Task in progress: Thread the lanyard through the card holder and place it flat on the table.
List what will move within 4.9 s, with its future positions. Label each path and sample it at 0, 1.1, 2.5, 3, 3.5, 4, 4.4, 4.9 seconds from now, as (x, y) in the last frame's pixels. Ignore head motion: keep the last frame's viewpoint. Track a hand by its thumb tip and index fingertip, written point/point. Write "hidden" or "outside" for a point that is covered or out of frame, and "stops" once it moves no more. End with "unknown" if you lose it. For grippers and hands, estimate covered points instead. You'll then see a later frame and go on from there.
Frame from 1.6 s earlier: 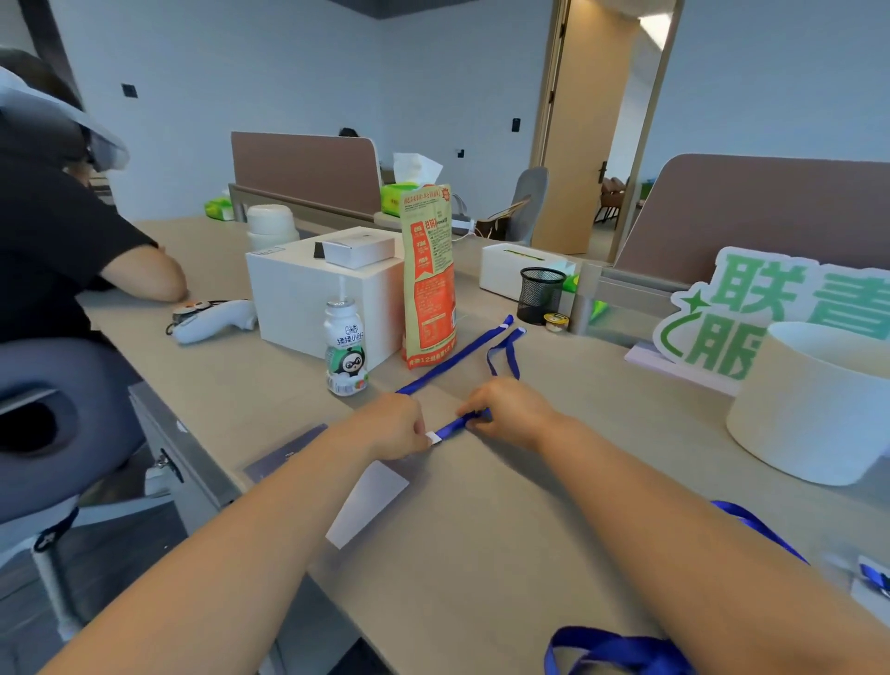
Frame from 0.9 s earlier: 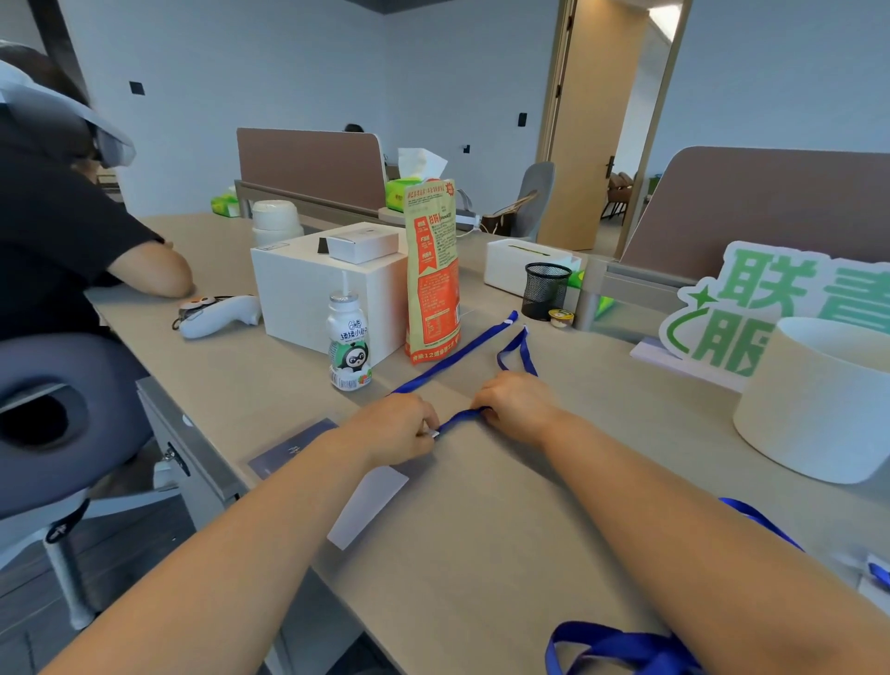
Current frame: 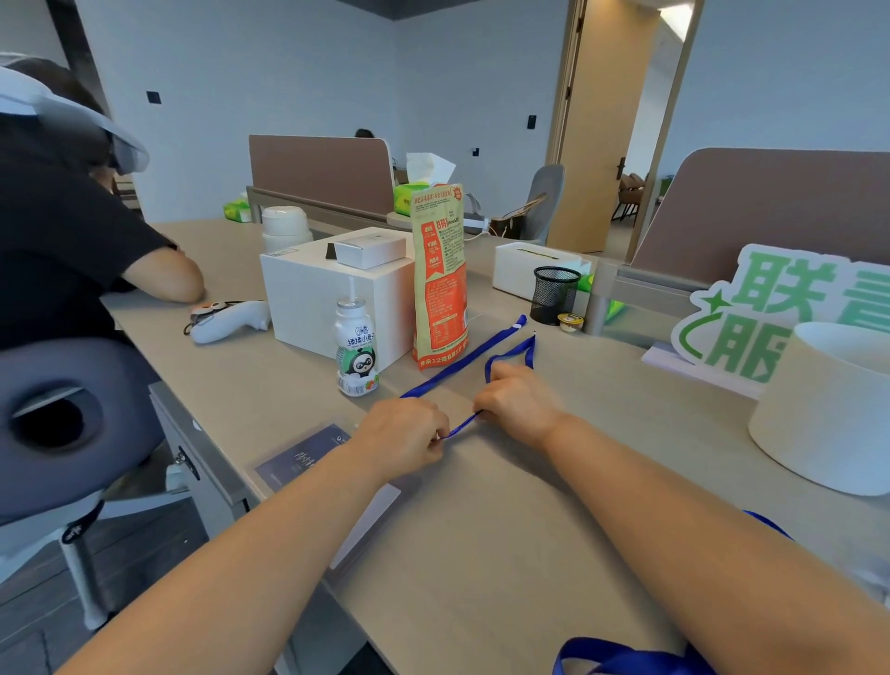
blue lanyard with white clip: (473, 416) (501, 381) (521, 384) (509, 380) (506, 374) (511, 371) (503, 360) (490, 349)
left hand: (440, 428)/(444, 425) (495, 360)/(498, 373) (511, 393)/(517, 382) (506, 383)/(515, 369) (498, 377)/(510, 364) (490, 381)/(518, 366) (474, 372)/(501, 356) (461, 364)/(482, 345)
right hand: (504, 435)/(493, 426) (526, 372)/(515, 370) (541, 374)/(518, 364) (511, 388)/(510, 375) (530, 368)/(522, 363) (539, 382)/(549, 372) (564, 365)/(566, 364) (585, 360)/(585, 367)

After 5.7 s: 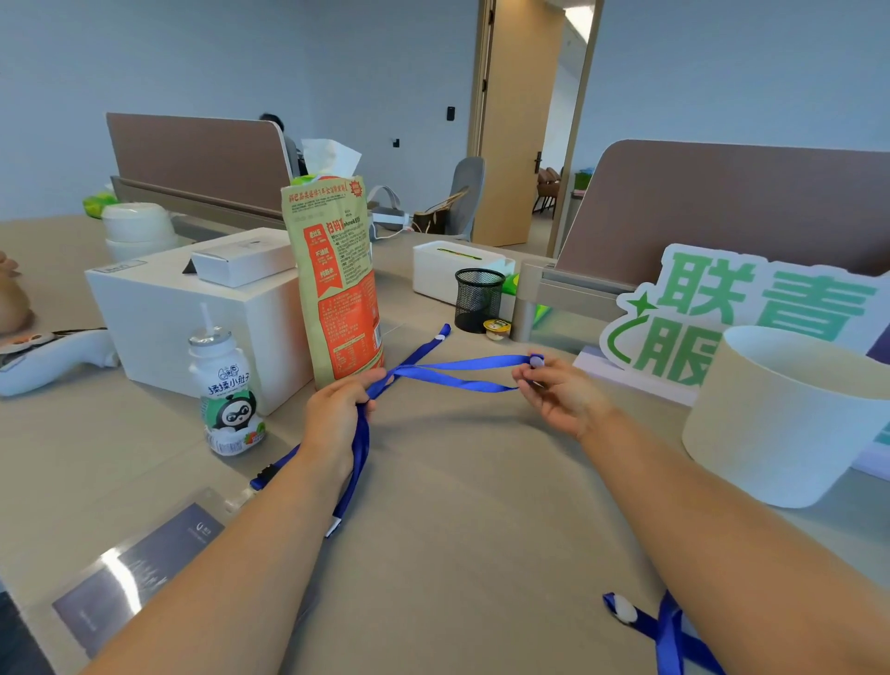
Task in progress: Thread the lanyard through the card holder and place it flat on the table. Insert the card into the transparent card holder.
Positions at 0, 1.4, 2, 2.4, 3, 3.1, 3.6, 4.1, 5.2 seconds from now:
blue lanyard with white clip: (400, 372) (437, 414) (418, 417) (397, 432) (387, 439) (384, 439) (384, 435) (390, 429) (393, 415)
clear card holder with white card: hidden hidden hidden (234, 636) (209, 674) outside outside outside hidden
blue lanyard with white clip: hidden hidden hidden hidden (736, 587) (736, 587) (736, 587) (736, 587) (762, 665)
left hand: (361, 401)/(384, 372) (406, 438)/(415, 431) (405, 437)/(398, 434) (352, 456)/(352, 440) (300, 537)/(308, 509) (295, 538)/(307, 509) (297, 542)/(299, 510) (273, 540)/(287, 502) outside/(753, 644)
right hand: (523, 370)/(526, 356) (500, 342)/(492, 340) (431, 395)/(438, 397) (385, 420)/(418, 398) (354, 456)/(394, 411) (351, 458)/(393, 409) (350, 453)/(393, 406) (364, 446)/(390, 428) outside

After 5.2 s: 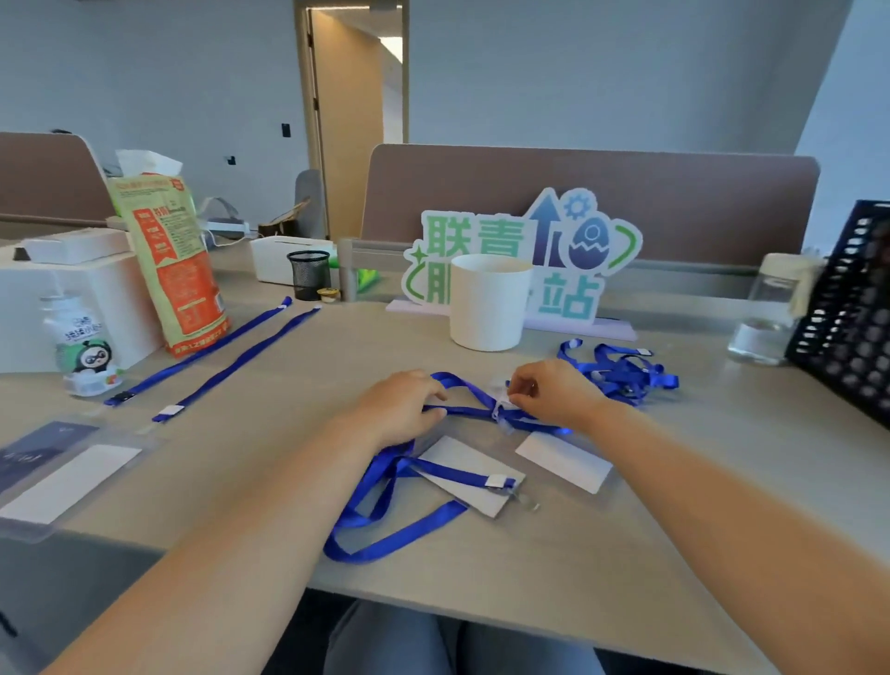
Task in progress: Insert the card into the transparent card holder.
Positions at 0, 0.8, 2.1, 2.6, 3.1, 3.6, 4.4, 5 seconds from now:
clear card holder with white card: (563, 461) (510, 408) (458, 348) (457, 347) (497, 311) (501, 324) (512, 311) (505, 291)
blue lanyard with white clip: (463, 409) (459, 399) (463, 403) (469, 402) (475, 398) stops
left hand: (445, 406)/(448, 392) (508, 345)/(505, 350) (508, 323)/(499, 307) (507, 325)/(504, 301) (510, 305)/(506, 300) (502, 301)/(512, 294) (505, 292)/(518, 303) (507, 278)/(519, 299)
right hand: (516, 394)/(513, 395) (551, 366)/(552, 357) (514, 323)/(515, 321) (519, 329)/(512, 335) (516, 307)/(510, 305) (517, 296)/(514, 301) (522, 294)/(511, 298) (522, 290)/(514, 296)

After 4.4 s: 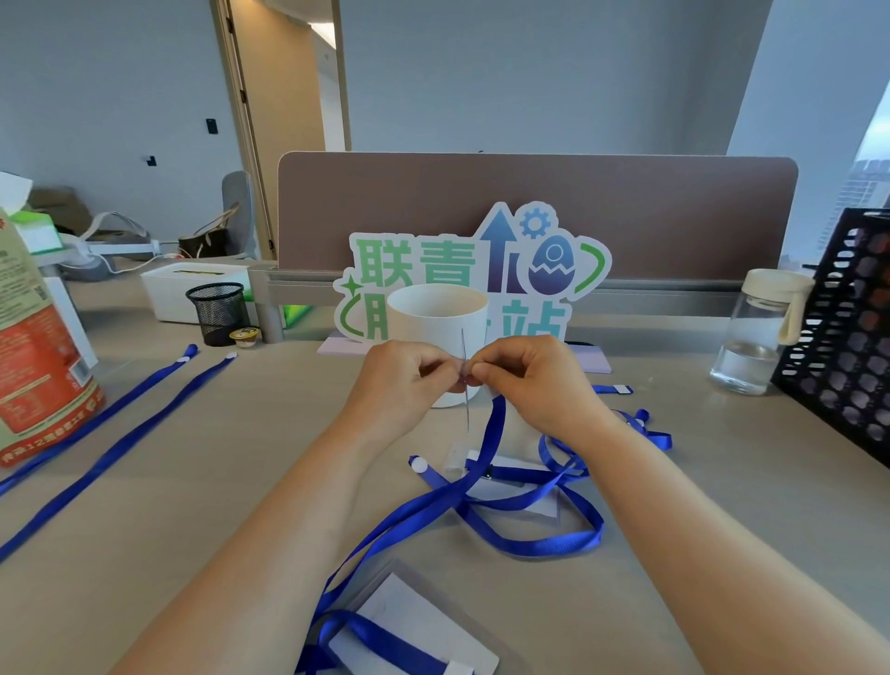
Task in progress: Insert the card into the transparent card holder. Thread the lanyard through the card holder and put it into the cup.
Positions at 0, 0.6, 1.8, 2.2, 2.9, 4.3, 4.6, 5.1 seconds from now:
clear card holder with white card: (464, 384) (453, 358) (442, 374) (430, 413) (386, 432) (371, 422) (371, 413) (350, 375)
blue lanyard with white clip: (424, 508) (425, 504) (427, 501) (425, 499) (401, 465) (443, 374) (442, 368) (428, 272)
left hand: (454, 361)/(471, 373) (455, 342)/(473, 371) (445, 341)/(445, 349) (442, 334)/(435, 359) (453, 389)/(459, 396) (395, 312)/(386, 369) (361, 311)/(376, 345) (337, 325)/(330, 341)
right hand: (476, 363)/(462, 369) (475, 357)/(466, 364) (476, 353)/(467, 363) (491, 340)/(481, 348) (561, 303)/(545, 309) (452, 392)/(454, 388) (472, 368)/(455, 365) (454, 259)/(451, 259)

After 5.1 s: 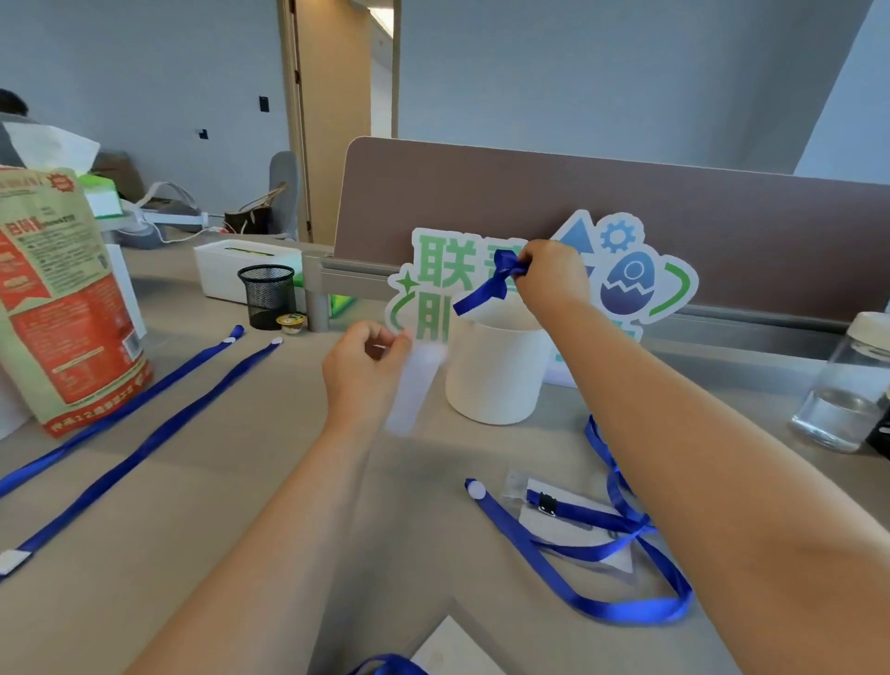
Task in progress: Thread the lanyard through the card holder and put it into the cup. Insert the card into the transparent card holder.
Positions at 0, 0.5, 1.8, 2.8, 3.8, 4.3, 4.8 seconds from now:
clear card holder with white card: (413, 385) (421, 376) (658, 456) (651, 462) (684, 448) (622, 379) (665, 408)
blue lanyard with white clip: (496, 278) (497, 324) stops
blue lanyard with white clip: hidden hidden (733, 490) (784, 478) outside outside outside
left hand: (404, 329)/(397, 346) (412, 344)/(405, 341) (673, 412)/(658, 409) (680, 377)/(668, 394) (798, 416)/(772, 456) (683, 317)/(691, 338) (769, 342)/(775, 356)
right hand: (528, 268)/(523, 268) (519, 300)/(494, 295) (760, 470)/(725, 451) (828, 418)/(824, 418) outside outside (843, 443)/(827, 444)

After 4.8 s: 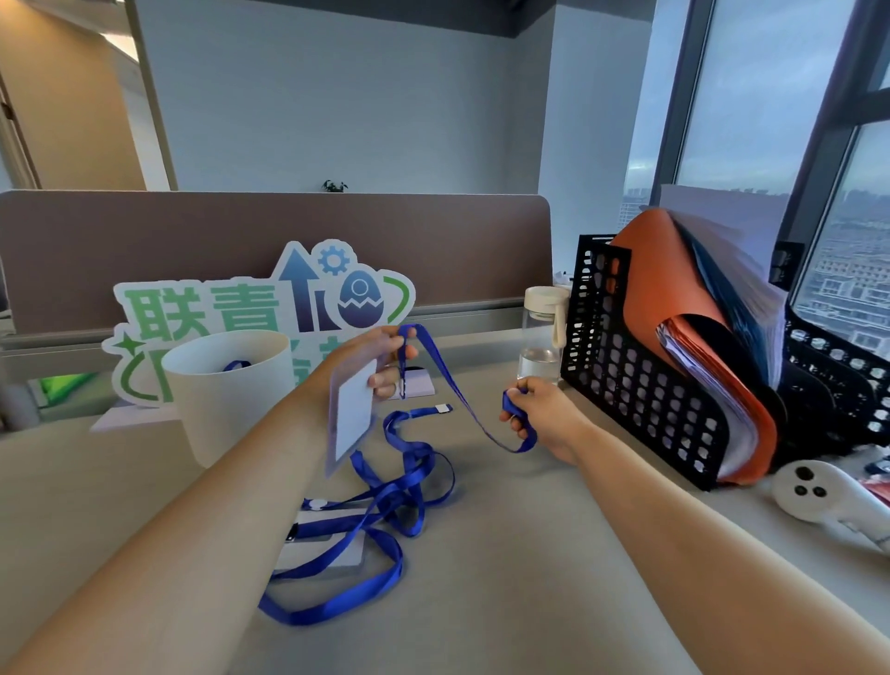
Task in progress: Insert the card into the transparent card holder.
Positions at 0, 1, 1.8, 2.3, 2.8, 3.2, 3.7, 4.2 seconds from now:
clear card holder with white card: (352, 408) (362, 428) (289, 447) (257, 446) (252, 443) (248, 460) (248, 462) (227, 494)
blue lanyard with white clip: (459, 392) (451, 463) (503, 473) (441, 467) (437, 467) stops
left hand: (418, 332)/(421, 342) (395, 358)/(429, 362) (307, 367)/(289, 400) (291, 447)/(258, 422) (289, 445)/(259, 422) (278, 428)/(251, 423) (280, 428)/(255, 411) (285, 437)/(275, 442)
right hand: (513, 391)/(506, 395) (406, 432)/(426, 415) (349, 415)/(335, 392) (294, 425)/(290, 408) (299, 420)/(293, 406) (300, 419)/(289, 406) (282, 430)/(278, 411) (281, 430)/(275, 414)

